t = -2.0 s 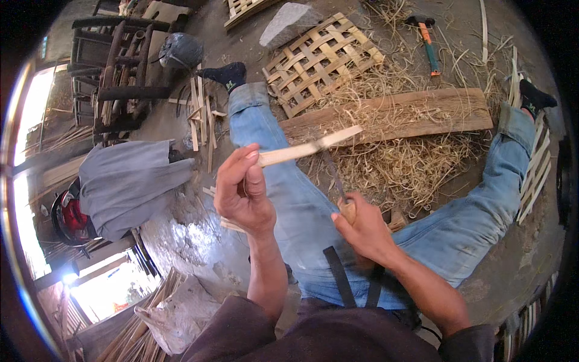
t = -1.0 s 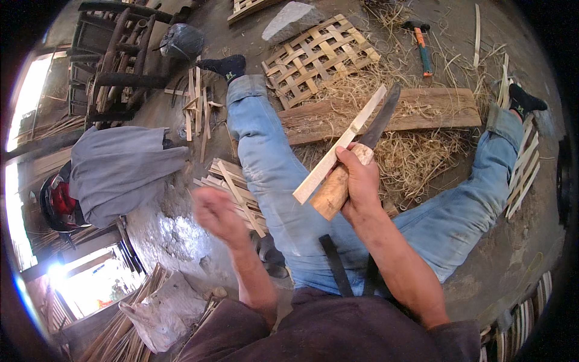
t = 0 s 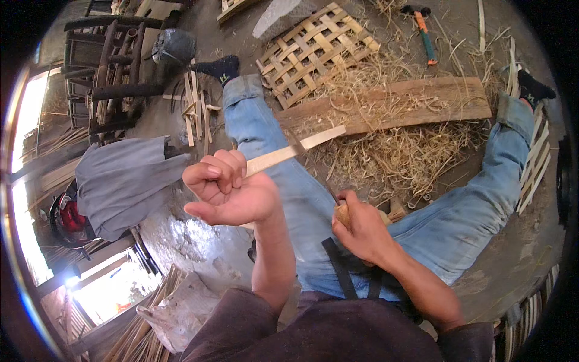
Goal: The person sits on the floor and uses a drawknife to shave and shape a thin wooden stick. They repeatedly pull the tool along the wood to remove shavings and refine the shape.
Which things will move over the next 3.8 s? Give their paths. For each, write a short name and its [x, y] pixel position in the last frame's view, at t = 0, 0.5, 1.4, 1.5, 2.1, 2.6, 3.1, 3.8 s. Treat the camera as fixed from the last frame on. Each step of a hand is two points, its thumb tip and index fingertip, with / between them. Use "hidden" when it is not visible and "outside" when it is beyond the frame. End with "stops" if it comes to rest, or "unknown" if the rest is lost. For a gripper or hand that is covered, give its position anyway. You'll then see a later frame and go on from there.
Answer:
thin flat wooden stick: [280, 156] [308, 156] [280, 144] [287, 143] [287, 140] [295, 138] [296, 150] [274, 182]
large knife with wooden handle: [324, 186] [292, 195] [286, 193] [281, 188] [301, 174] [310, 169] [306, 182] [286, 199]
left hand: [179, 214]/[214, 175] [212, 207]/[235, 187] [186, 185]/[209, 182] [188, 181]/[211, 180] [193, 169]/[215, 170] [210, 160]/[241, 160] [186, 221]/[226, 212] [195, 266]/[231, 241]
right hand: [336, 220]/[341, 196] [316, 239]/[321, 214] [306, 229]/[309, 206] [309, 220]/[314, 200] [318, 213]/[322, 193] [325, 211]/[333, 193] [327, 220]/[335, 202] [323, 216]/[333, 202]

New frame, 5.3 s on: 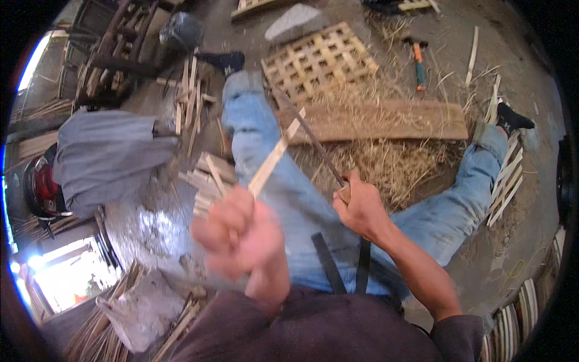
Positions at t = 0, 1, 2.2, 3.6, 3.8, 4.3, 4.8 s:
thin flat wooden stick: [274, 157] [280, 164] [279, 174] [278, 161] [268, 173] [278, 173] [340, 162]
large knife with wooden handle: [324, 156] [292, 173] [293, 181] [296, 172] [290, 178] [298, 183] [368, 153]
left hand: [204, 283]/[224, 240] [174, 232]/[207, 223] [186, 225]/[219, 212] [183, 226]/[215, 214] [186, 228]/[217, 217] [196, 233]/[226, 221] [249, 246]/[276, 222]
right hand: [335, 199]/[343, 184] [317, 209]/[323, 191] [312, 221]/[319, 207] [312, 209]/[320, 196] [311, 209]/[318, 194] [311, 211]/[318, 197] [333, 171]/[345, 162]

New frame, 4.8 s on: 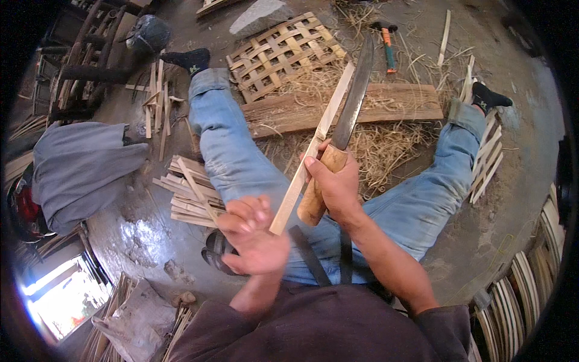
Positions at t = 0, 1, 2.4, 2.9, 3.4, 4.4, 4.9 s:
thin flat wooden stick: [314, 149] [332, 144] [339, 148] [338, 153] [354, 154] [355, 158] [340, 141]
large knife with wooden handle: [342, 138] [336, 160] [394, 109] [360, 166] [364, 163] [378, 128] [355, 125]
left hand: [225, 242]/[251, 215] [317, 196]/[322, 204] [326, 207]/[329, 218] [326, 207]/[332, 216] [341, 205]/[345, 215] [335, 212]/[350, 216] [316, 208]/[327, 219]
right hand: [307, 158]/[319, 149] [374, 169]/[375, 165] [422, 136]/[424, 131] [395, 181]/[394, 173] [399, 176]/[401, 172] [359, 150]/[365, 142] [370, 161]/[381, 147]

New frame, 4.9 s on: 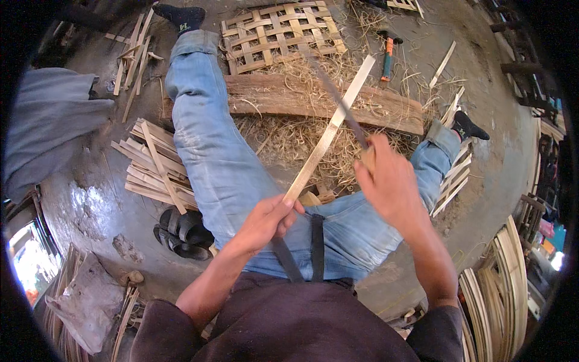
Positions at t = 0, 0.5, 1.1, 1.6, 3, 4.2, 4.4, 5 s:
thin flat wooden stick: [329, 134] [334, 126] [306, 129] [303, 132] [300, 138] [295, 144] [296, 146] [309, 147]
large knife with wooden handle: [352, 122] [307, 168] [302, 173] [295, 179] [305, 176] [299, 176] [304, 168] [302, 194]
left hand: [293, 199]/[301, 212] [287, 190]/[294, 207] [277, 185]/[282, 198] [275, 182]/[277, 196] [266, 193]/[270, 210] [258, 197]/[263, 211] [265, 195]/[275, 196] [282, 196]/[284, 203]
right hand: [361, 161]/[372, 149] [346, 187]/[351, 174] [332, 197]/[338, 186] [321, 202]/[325, 189] [344, 179]/[348, 170] [321, 201]/[327, 189] [324, 195]/[330, 184] [338, 198]/[340, 189]

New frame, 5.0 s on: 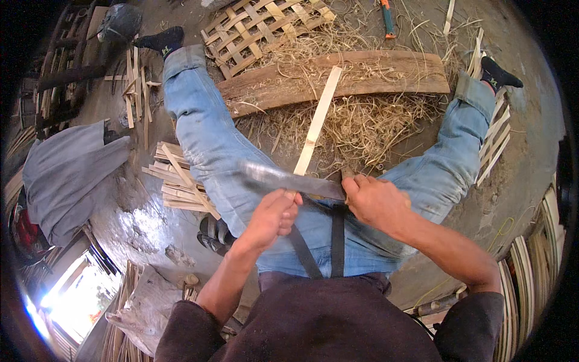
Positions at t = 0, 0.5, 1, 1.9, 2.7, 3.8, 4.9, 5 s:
thin flat wooden stick: [312, 138] [324, 140] [319, 146] [318, 169] [312, 172] [329, 185] [327, 150] [329, 153]
large knife with wooden handle: [318, 187] [317, 188] [349, 126] [347, 156] [336, 170] [364, 131] [332, 170] [337, 177]
left hand: [292, 196]/[296, 203] [304, 199]/[309, 211] [304, 209]/[312, 216] [315, 221]/[324, 222] [309, 224]/[321, 222] [318, 227]/[335, 222] [317, 216]/[320, 227] [318, 216]/[321, 228]
right hand: [358, 185]/[360, 175] [361, 183]/[361, 177] [360, 160]/[371, 149] [378, 191]/[380, 181] [371, 179]/[377, 171] [342, 161]/[349, 148] [370, 188]/[371, 182] [373, 184]/[375, 179]

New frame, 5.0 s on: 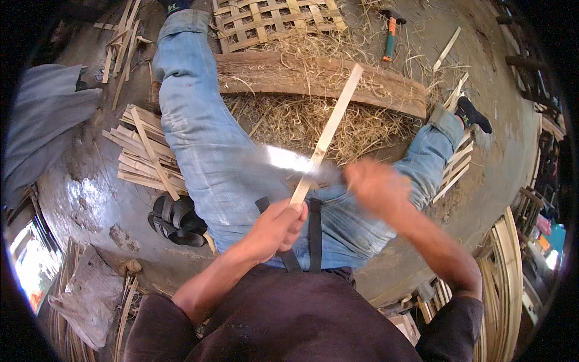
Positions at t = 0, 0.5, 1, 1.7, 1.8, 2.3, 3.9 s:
thin flat wooden stick: [324, 144] [331, 142] [321, 143] [314, 139] [314, 145] [312, 152] [316, 139]
large knife with wooden handle: [321, 169] [329, 158] [366, 119] [319, 195] [331, 164] [355, 130] [346, 140]
left hand: [302, 203]/[303, 216] [305, 198]/[306, 211] [300, 201]/[299, 213] [291, 203]/[287, 219] [290, 203]/[286, 221] [282, 217]/[277, 236] [275, 201]/[280, 212]
right hand: [355, 181]/[357, 177] [358, 168]/[362, 164] [379, 156]/[379, 155] [359, 192]/[360, 183] [360, 188]/[362, 178] [377, 151]/[381, 143] [329, 173]/[338, 161]

